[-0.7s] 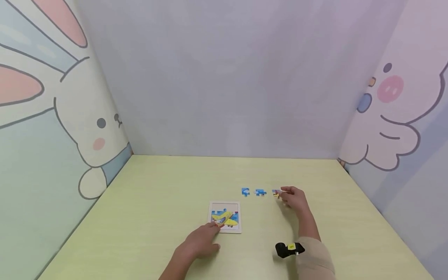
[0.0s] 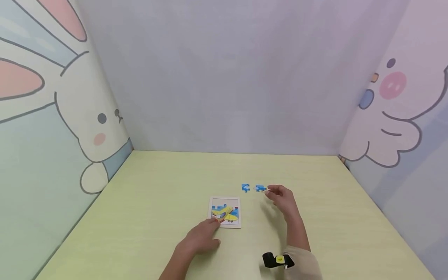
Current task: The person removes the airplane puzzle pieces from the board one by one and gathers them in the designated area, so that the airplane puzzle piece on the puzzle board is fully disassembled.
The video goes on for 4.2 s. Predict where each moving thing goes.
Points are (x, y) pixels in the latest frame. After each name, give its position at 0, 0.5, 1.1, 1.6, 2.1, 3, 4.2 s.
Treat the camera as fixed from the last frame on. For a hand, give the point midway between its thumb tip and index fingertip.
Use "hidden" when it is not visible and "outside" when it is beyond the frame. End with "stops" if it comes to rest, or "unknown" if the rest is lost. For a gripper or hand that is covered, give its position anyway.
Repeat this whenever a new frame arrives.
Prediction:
right hand: (268, 192) (252, 196) (236, 200) (225, 204) (218, 208) (217, 213) (222, 205)

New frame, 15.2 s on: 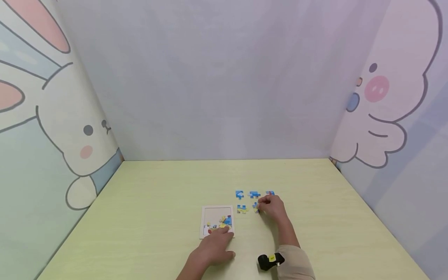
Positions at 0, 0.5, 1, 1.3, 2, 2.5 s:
right hand: (260, 207) (257, 209) (242, 214) (234, 215) (229, 223) (231, 222)

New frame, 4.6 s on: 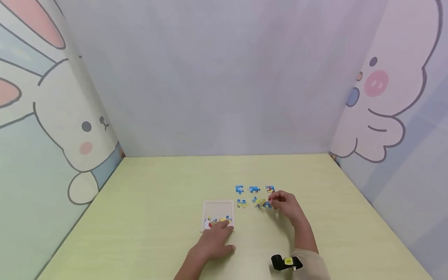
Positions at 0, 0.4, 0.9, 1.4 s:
blue edge puzzle piece with yellow tab: (267, 203) (276, 201) stops
right hand: (271, 203) (280, 199) (279, 201) (279, 203)

